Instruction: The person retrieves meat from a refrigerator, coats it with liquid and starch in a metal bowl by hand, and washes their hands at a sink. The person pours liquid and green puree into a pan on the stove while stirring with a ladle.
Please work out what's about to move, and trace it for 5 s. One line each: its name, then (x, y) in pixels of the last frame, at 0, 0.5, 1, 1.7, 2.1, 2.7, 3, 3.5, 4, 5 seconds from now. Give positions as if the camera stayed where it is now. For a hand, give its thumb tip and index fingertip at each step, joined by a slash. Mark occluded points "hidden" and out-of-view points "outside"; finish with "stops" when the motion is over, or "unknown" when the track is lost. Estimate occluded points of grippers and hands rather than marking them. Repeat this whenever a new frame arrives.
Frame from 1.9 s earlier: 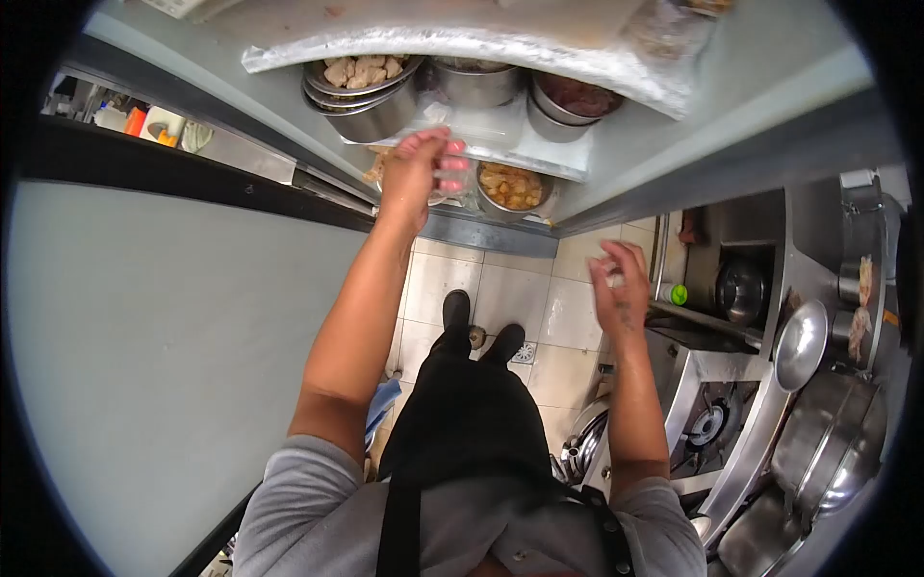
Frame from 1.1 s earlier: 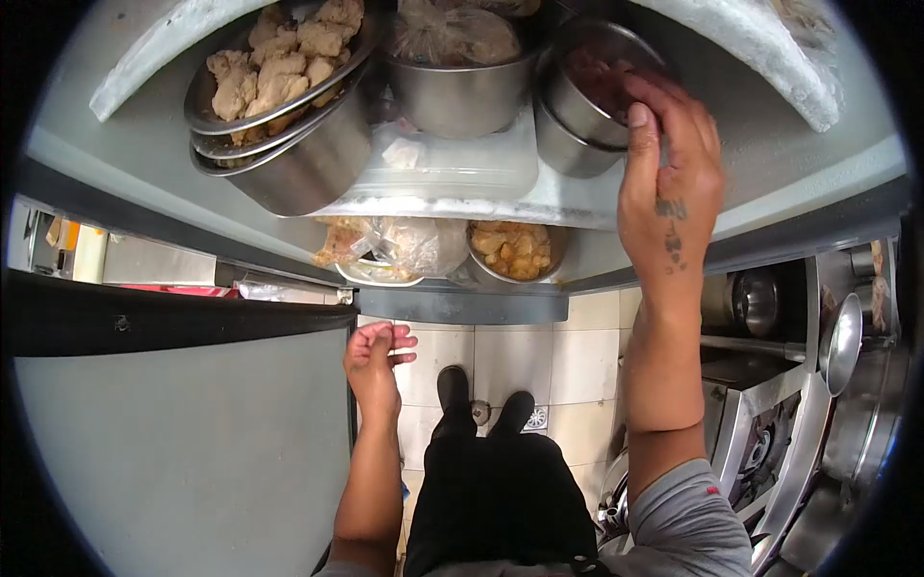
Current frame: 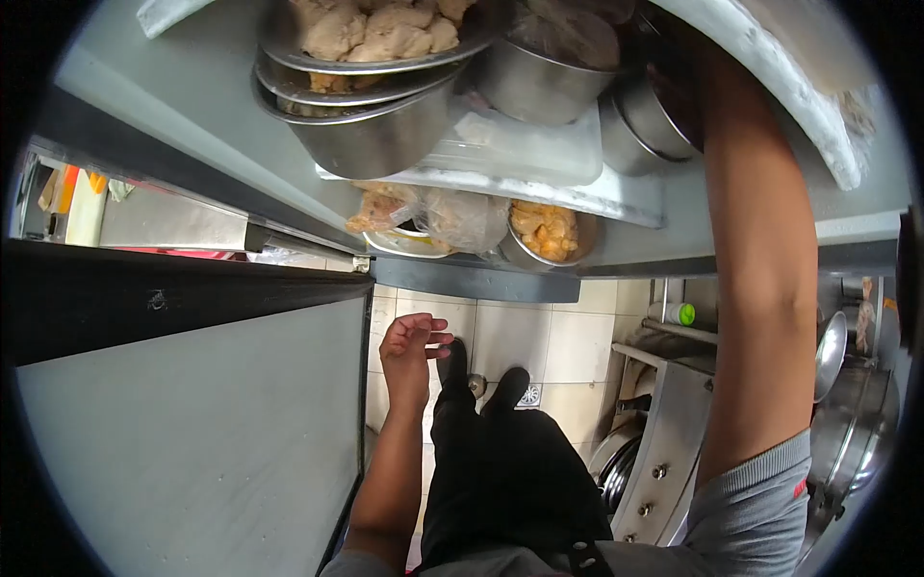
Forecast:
piece of raw chicken: hidden hidden (750, 272) hidden hidden outside outside (696, 525) (185, 527) (60, 265)
steel mixing bowl: (829, 356) (829, 356) (829, 356) (826, 348) (823, 364) (588, 447) (604, 493) (553, 434) (276, 426) (156, 88)
clear plastic bag: hidden hidden (747, 276) hidden hidden outside outside (698, 501) (182, 519) (52, 266)
left hand: (423, 320)/(429, 319) (531, 322)/(536, 312) (799, 362)/(761, 252) unknown
right hand: outside (746, 51)/(718, 37) (823, 350)/(818, 262) (809, 362)/(795, 345) (806, 398)/(794, 393) (618, 457)/(614, 456) (613, 506)/(620, 495) (583, 432)/(587, 425) (315, 380)/(324, 388) (165, 95)/(175, 102)

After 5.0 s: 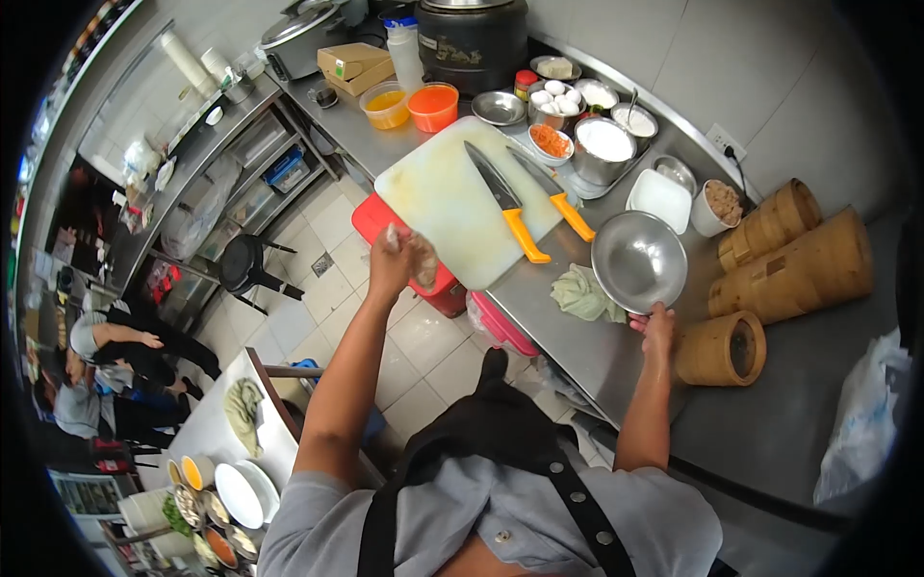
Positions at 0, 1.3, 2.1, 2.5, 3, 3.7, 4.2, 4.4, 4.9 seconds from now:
piece of raw chicken: (420, 260) (444, 199) stops
smaller yellow-handled knife: (556, 195) (425, 199) (563, 331) (556, 370) (545, 411) (686, 60) (639, 67) stops
clear plastic bag: (417, 257) (445, 197) stops
small plastic bag knot: hidden (405, 201) (392, 205) (405, 208) (390, 174) (352, 213) (394, 190) (484, 168) (517, 400)
left hand: (411, 242)/(407, 236) (404, 204)/(400, 203) (398, 212)/(394, 209) (409, 214)/(405, 211) (386, 177)/(390, 176) (349, 214)/(353, 218) (397, 187)/(397, 190) (483, 177)/(481, 179) (459, 220)/(464, 186)
right hand: (655, 304)/(650, 308) (420, 216)/(428, 215) (531, 345)/(551, 331) (523, 388)/(546, 369) (530, 416)/(525, 415) (694, 44)/(696, 46) (609, 33)/(616, 29) (494, 156)/(493, 159) (508, 397)/(505, 399)

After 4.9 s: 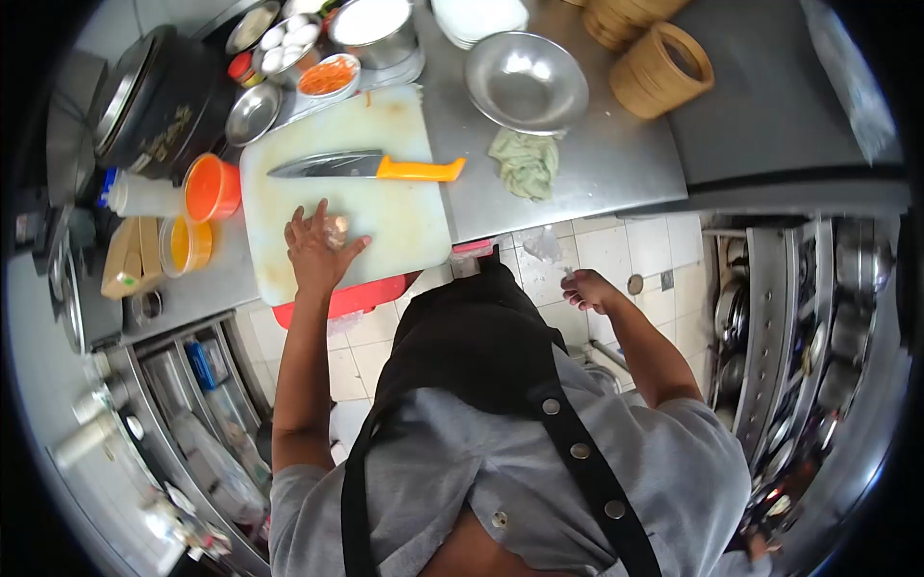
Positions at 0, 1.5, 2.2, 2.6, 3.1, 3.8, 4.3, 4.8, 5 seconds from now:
piece of raw chicken: (332, 229) (528, 90) (508, 113) (422, 305) (422, 423) (411, 450) (404, 445) (408, 454) (429, 481)
steel mixing bowl: (525, 84) (525, 84) (522, 99) (450, 302) (427, 432) (403, 451) (394, 447) (395, 456) (427, 499)
clear plastic bag: (332, 229) (526, 71) (633, 129) (577, 225) hidden hidden hidden hidden hidden
thin carrot strip: (368, 98) (368, 98) (368, 98) (368, 98) (368, 98) (363, 93) (315, 71) hidden hidden
left hand: (359, 236)/(323, 208) (537, 40)/(530, 25) (504, 140)/(501, 141) (459, 373)/(461, 363) (458, 476)/(460, 468) (448, 488)/(447, 483) (438, 484)/(436, 481) (450, 488)/(440, 482) (483, 517)/(469, 512)
right hand: (562, 283)/(561, 286) (549, 53)/(540, 38) (638, 127)/(620, 122) (588, 224)/(582, 233) (395, 114)/(403, 104) (368, 98)/(371, 97) (318, 74)/(323, 66) (292, 96)/(298, 102) (292, 104)/(291, 92)

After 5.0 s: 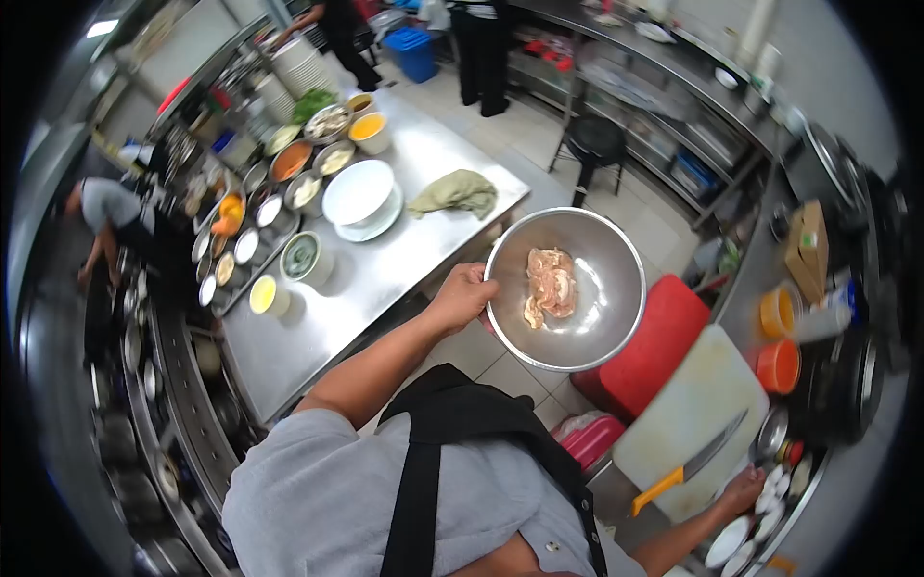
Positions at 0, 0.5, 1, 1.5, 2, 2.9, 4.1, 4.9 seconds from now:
piece of raw chicken: (550, 284) (251, 280) (200, 341) (247, 256) (310, 173) (303, 174) (280, 176) (319, 206)
steel mixing bowl: (564, 288) (273, 277) (203, 340) (257, 260) (326, 170) (323, 166) (289, 172) (336, 196)
cup of beaten egg: (368, 131) (368, 131) (368, 131) (365, 120) (311, 97) (288, 123) (349, 77) (377, 127)
left hand: (497, 291)/(510, 285) (225, 326)/(227, 310) (191, 384)/(191, 378) (222, 294)/(224, 286) (286, 196)/(294, 197) (282, 191)/(290, 192) (256, 199)/(263, 199) (291, 226)/(302, 221)
right hand: (755, 468)/(758, 472) (531, 269)/(540, 259) (358, 130)/(374, 137) (380, 110)/(385, 113) (319, 74)/(328, 73) (295, 98)/(302, 96) (365, 67)/(369, 74) (319, 204)/(326, 187)

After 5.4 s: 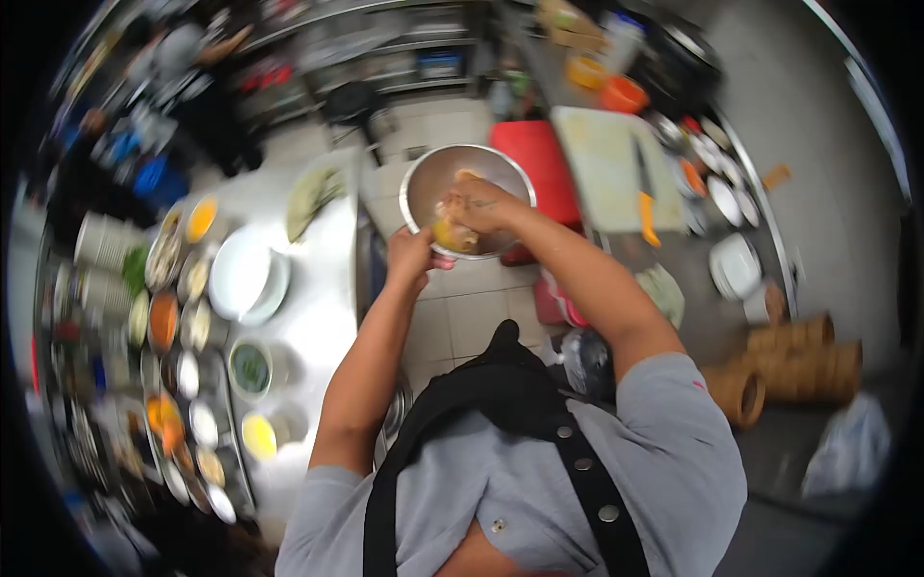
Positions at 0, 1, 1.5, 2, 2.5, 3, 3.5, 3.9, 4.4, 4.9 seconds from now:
piece of raw chicken: (456, 225) (667, 181) (683, 151) (701, 155) (670, 140) (689, 144) (707, 155) (720, 167) (712, 163) (713, 157)
steel mixing bowl: (466, 201) (684, 169) (699, 155) (710, 155) (675, 138) (694, 143) (710, 148) (725, 158) stops
left hand: (433, 232)/(437, 230) (656, 162)/(657, 165) (674, 143)/(674, 148) (684, 142)/(684, 147) (649, 123)/(649, 127) (669, 126)/(669, 131) (691, 132)/(689, 136) (705, 145)/(704, 148) (703, 149)/(701, 152) (697, 140)/(695, 144)
right hand: (453, 223)/(445, 197) (674, 177)/(672, 160) (696, 150)/(694, 144) (750, 157)/(746, 157) (716, 183)/(714, 187) (709, 200)/(715, 196) (730, 192)/(732, 191) (730, 162)/(730, 154) (724, 151)/(721, 143) (751, 156)/(748, 154)

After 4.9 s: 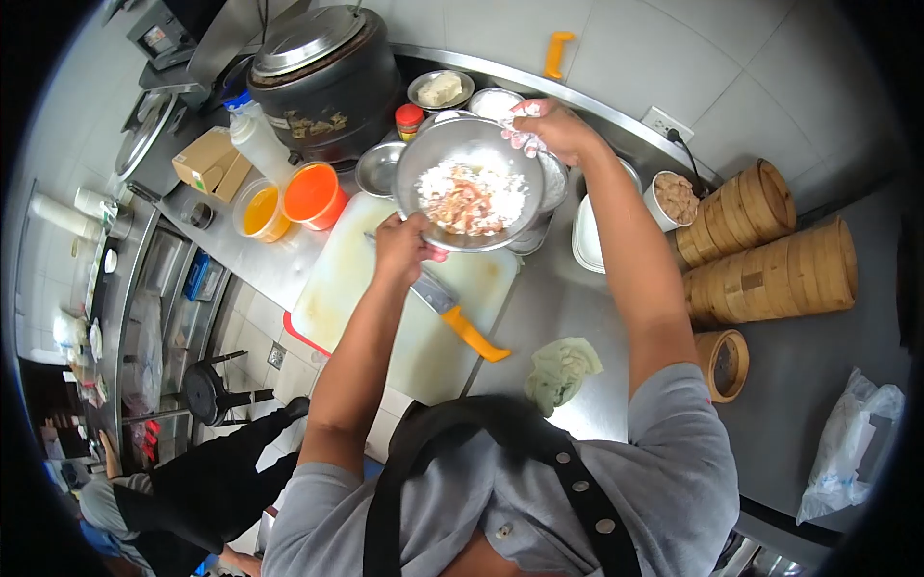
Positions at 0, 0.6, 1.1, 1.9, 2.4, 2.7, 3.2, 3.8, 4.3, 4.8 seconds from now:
piece of raw chicken: (466, 203) (409, 221) (432, 207) (477, 232) (466, 250) (456, 234) (482, 207) (426, 199) (445, 199) (536, 244)
steel mixing bowl: (471, 183) (413, 202) (436, 186) (478, 215) (465, 240) (467, 233) (484, 197) (425, 192) (442, 192) (549, 234)
left hand: (425, 219)/(428, 216) (369, 243)/(374, 240) (392, 221)/(397, 221) (434, 246)/(439, 239) (423, 272)/(428, 264) (425, 265)/(430, 256) (439, 229)/(441, 226) (379, 230)/(386, 228) (397, 225)/(402, 224) (492, 251)/(499, 244)
right hand: (511, 126)/(504, 122) (522, 192)/(524, 183) (523, 179)/(525, 161) (475, 207)/(468, 182) (467, 230)/(460, 208) (463, 244)/(470, 204) (490, 165)/(487, 151) (523, 190)/(509, 175) (536, 165)/(525, 152) (544, 250)/(552, 200)

